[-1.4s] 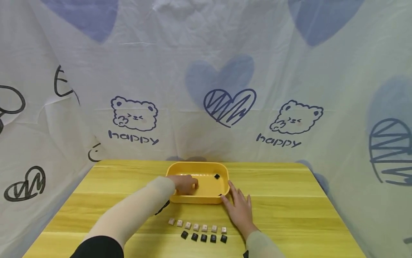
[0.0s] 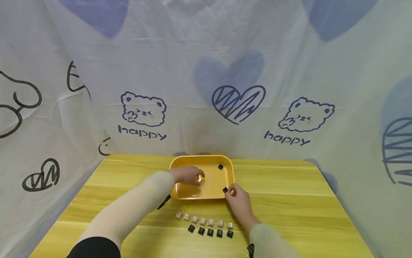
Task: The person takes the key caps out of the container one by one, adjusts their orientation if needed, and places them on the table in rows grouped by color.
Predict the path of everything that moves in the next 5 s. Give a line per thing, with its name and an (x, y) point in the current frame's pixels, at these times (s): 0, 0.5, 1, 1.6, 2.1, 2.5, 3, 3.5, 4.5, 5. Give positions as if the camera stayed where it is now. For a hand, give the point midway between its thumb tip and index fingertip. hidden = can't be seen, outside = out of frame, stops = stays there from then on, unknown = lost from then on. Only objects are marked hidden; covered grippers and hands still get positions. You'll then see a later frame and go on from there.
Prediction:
black key cap: (225, 190) (225, 190) (225, 190) (222, 189) (215, 181) (212, 180) (198, 191) (182, 204) (181, 223) (185, 226)
left hand: (201, 179) (218, 185) (225, 189) (221, 186) (215, 180) (212, 180) (199, 188) (183, 200) (182, 220) (184, 221)
right hand: (226, 189) (225, 189) (226, 189) (224, 187) (227, 181) stops

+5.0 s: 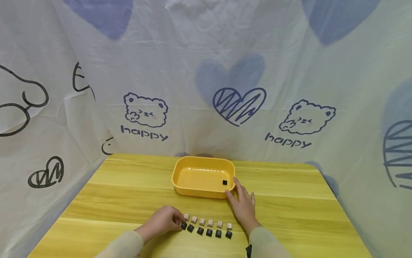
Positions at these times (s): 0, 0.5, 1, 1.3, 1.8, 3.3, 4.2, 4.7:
black key cap: (225, 182) (225, 182) (225, 182) (225, 182) (225, 182) (225, 184) (218, 183) (209, 178)
left hand: (184, 221) (184, 221) (190, 205) (196, 195) (210, 182) (223, 185) (217, 183) (211, 179)

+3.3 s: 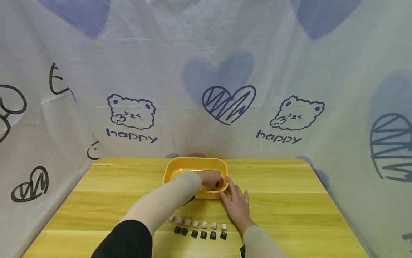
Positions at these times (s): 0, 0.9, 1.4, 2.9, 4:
black key cap: (218, 184) (210, 183) (201, 179) (172, 212) (169, 226)
left hand: (216, 185) (210, 184) (203, 180) (172, 207) (168, 223)

